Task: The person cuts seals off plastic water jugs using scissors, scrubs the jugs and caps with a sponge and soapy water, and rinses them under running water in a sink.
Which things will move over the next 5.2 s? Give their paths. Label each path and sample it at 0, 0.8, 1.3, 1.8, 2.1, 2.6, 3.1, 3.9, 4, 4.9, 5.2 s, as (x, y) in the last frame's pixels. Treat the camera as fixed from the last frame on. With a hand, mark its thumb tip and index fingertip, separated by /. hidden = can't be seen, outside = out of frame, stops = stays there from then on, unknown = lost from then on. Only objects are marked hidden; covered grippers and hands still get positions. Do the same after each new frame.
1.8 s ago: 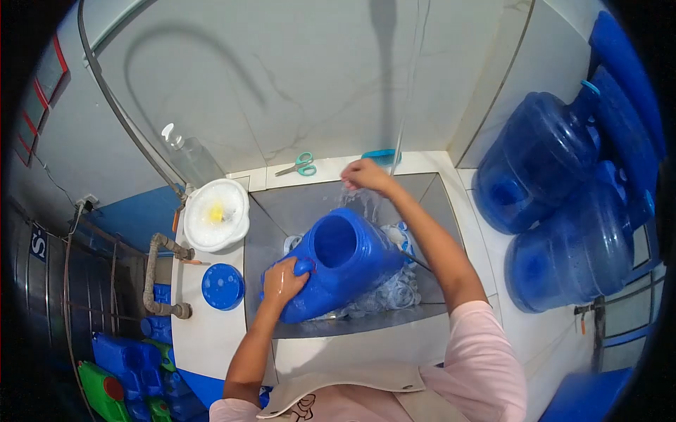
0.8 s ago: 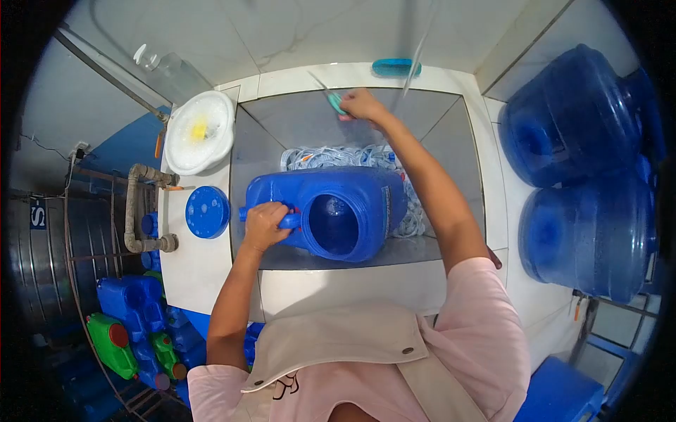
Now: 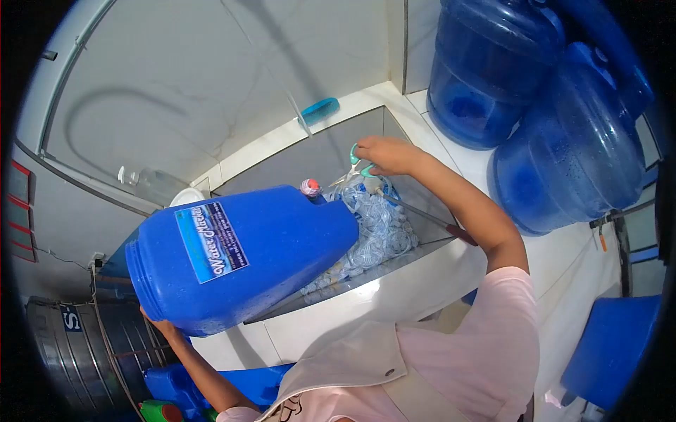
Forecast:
blue rectangular water jug: (241, 256) (245, 267) (247, 262) (258, 269) (255, 258) (272, 246) (301, 219) (319, 203) (319, 202) (308, 208) (315, 203)
teal-handled scissors: (354, 171) (344, 183) (345, 207) (324, 186) (347, 199) (261, 148) stops
left hand: (160, 298)/(157, 293) (164, 301)/(161, 297) (162, 299)/(158, 295) (178, 295)/(169, 300) (185, 289)/(178, 291) (235, 265)/(228, 262) (287, 215)/(275, 210) (329, 164)/(324, 146) (331, 162)/(323, 145) (294, 179)/(287, 168) (307, 162)/(303, 154)
right hand: (373, 172)/(361, 157) (362, 183)/(348, 173) (360, 213)/(365, 202) (321, 194)/(326, 190) (354, 201)/(360, 193) (272, 147)/(272, 145) (296, 127)/(295, 133) (283, 124)/(279, 133) (282, 118)/(278, 126) (292, 130)/(290, 137) (277, 119)/(274, 127)

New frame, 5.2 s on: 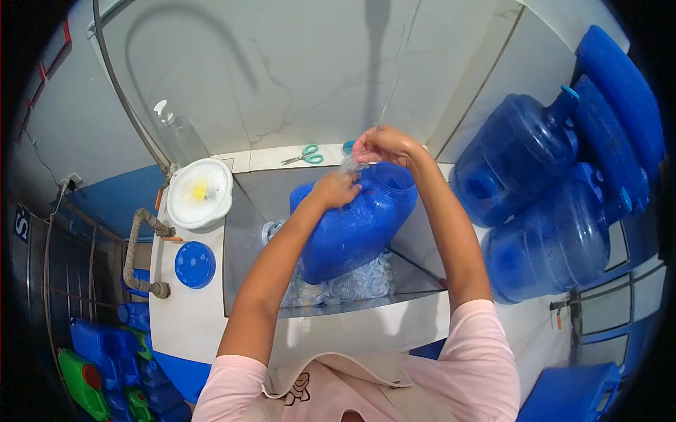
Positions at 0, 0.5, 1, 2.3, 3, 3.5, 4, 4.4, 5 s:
blue rectangular water jug: (351, 225) (349, 225) (342, 237) (244, 198) (283, 210) (283, 208) (317, 216) (317, 195) (329, 240)
left hand: (361, 187)/(355, 179) (359, 197)/(339, 207) (296, 231)/(302, 229) (144, 278)/(164, 264) (198, 276)/(214, 268) (178, 268)/(198, 258) (388, 231)/(347, 124) (359, 202)/(317, 90) (333, 229)/(327, 212)
right hand: (363, 142)/(357, 147) (363, 143)/(362, 150) (347, 214)/(358, 183) (375, 85)/(379, 87) (367, 118)/(381, 118) (372, 127)/(376, 120) (366, 228)/(356, 220) (383, 209)/(378, 201) (339, 213)/(344, 181)

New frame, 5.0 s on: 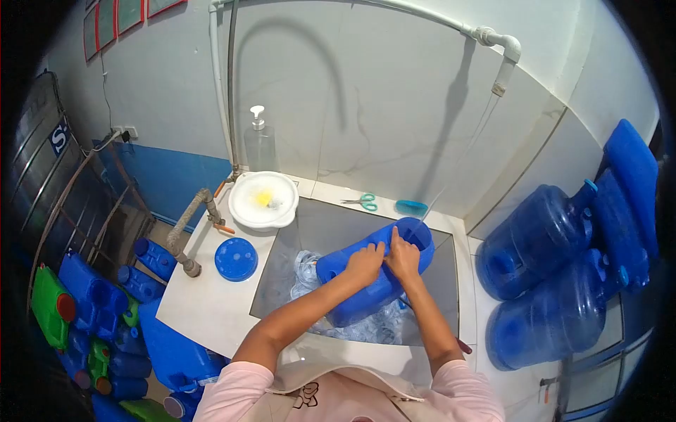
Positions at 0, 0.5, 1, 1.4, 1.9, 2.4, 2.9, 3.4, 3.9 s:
blue rectangular water jug: (372, 274) (375, 268) (388, 266) (372, 269) (363, 264) (350, 243) (339, 236) (331, 216) (342, 210)
left hand: (380, 265)/(379, 250) (382, 245)/(374, 236) (410, 241)/(410, 232) (398, 243)/(386, 245) (294, 271)/(292, 273) (252, 268)/(274, 271) (227, 265)/(248, 268) (219, 248)/(239, 252) (230, 236)/(246, 233)
right hand: (385, 255)/(397, 230) (417, 216)/(410, 219) (423, 202)/(417, 206) (399, 249)/(400, 229) (378, 225)/(396, 201) (426, 180)/(429, 170) (436, 177)/(444, 179) (439, 171)/(445, 170) (440, 170)/(448, 171)

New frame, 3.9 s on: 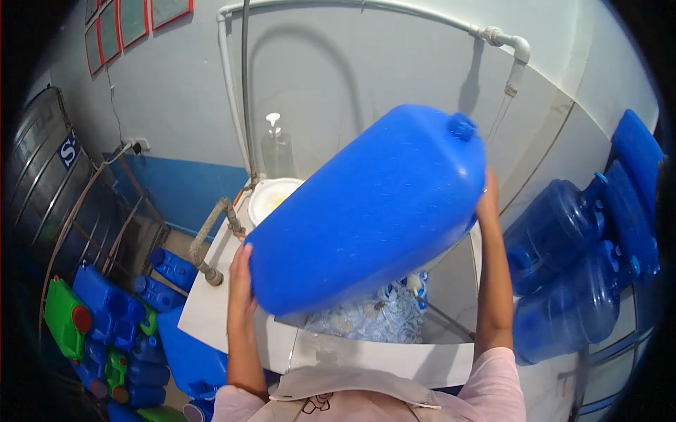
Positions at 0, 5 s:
left hand: (256, 244)/(272, 240) (266, 251)/(256, 236)

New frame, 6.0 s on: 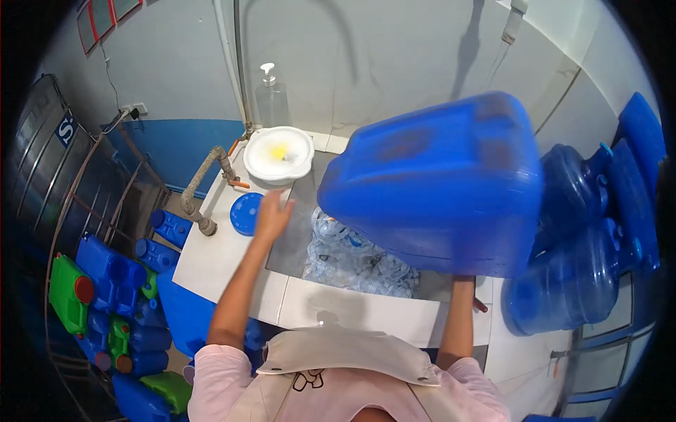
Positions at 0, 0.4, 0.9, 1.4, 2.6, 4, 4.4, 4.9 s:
blue rectangular water jug: (433, 188) (390, 235) (409, 264) stops
large round blue lid: (248, 214) (254, 213) (277, 193) (404, 185) (426, 184) (433, 182) (428, 182) (429, 170)
left hand: (296, 203)/(282, 189) (274, 218)/(252, 188) (270, 177)/(274, 175) (393, 169)/(401, 180) (408, 206)/(415, 203) (399, 181)/(400, 170) (390, 184)/(393, 175) (413, 190)/(417, 183)
right hand: (455, 245)/(461, 237) (462, 218)/(472, 214) (439, 275)/(447, 255) (435, 162)/(429, 167) (437, 165)/(432, 169) (426, 208)/(418, 196) (422, 207)/(415, 197) (430, 189)/(423, 181)

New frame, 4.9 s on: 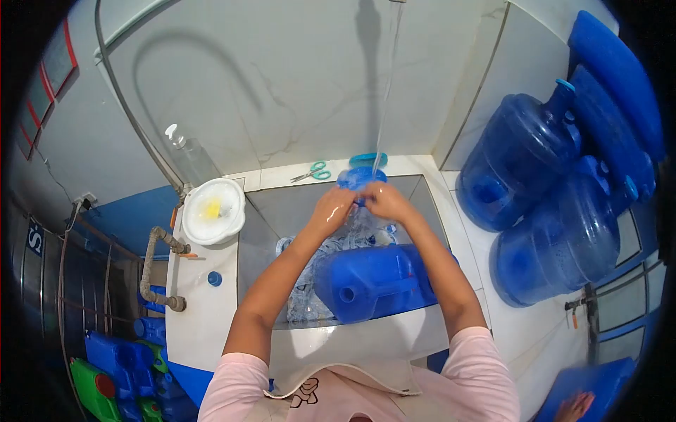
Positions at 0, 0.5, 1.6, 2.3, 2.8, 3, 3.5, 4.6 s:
large round blue lid: (361, 183) (367, 192) (375, 185) (402, 205) (378, 217) (370, 218) (364, 211) (371, 192)
small blue cap: (214, 279) (214, 279) (238, 253) (377, 191) (382, 179) (382, 182) (334, 267) hidden
left hand: (354, 207)/(355, 198) (371, 200)/(371, 193) (241, 257)/(238, 247) (374, 193)/(378, 192) (379, 181)/(382, 180) (380, 177)/(382, 175) (343, 275)/(344, 258) (354, 313)/(362, 296)
right hand: (371, 200)/(360, 194) (366, 183)/(361, 181) (375, 212)/(364, 203) (409, 191)/(411, 191) (376, 205)/(376, 202) (370, 203)/(370, 194) (358, 214)/(358, 207) (370, 218)/(362, 208)

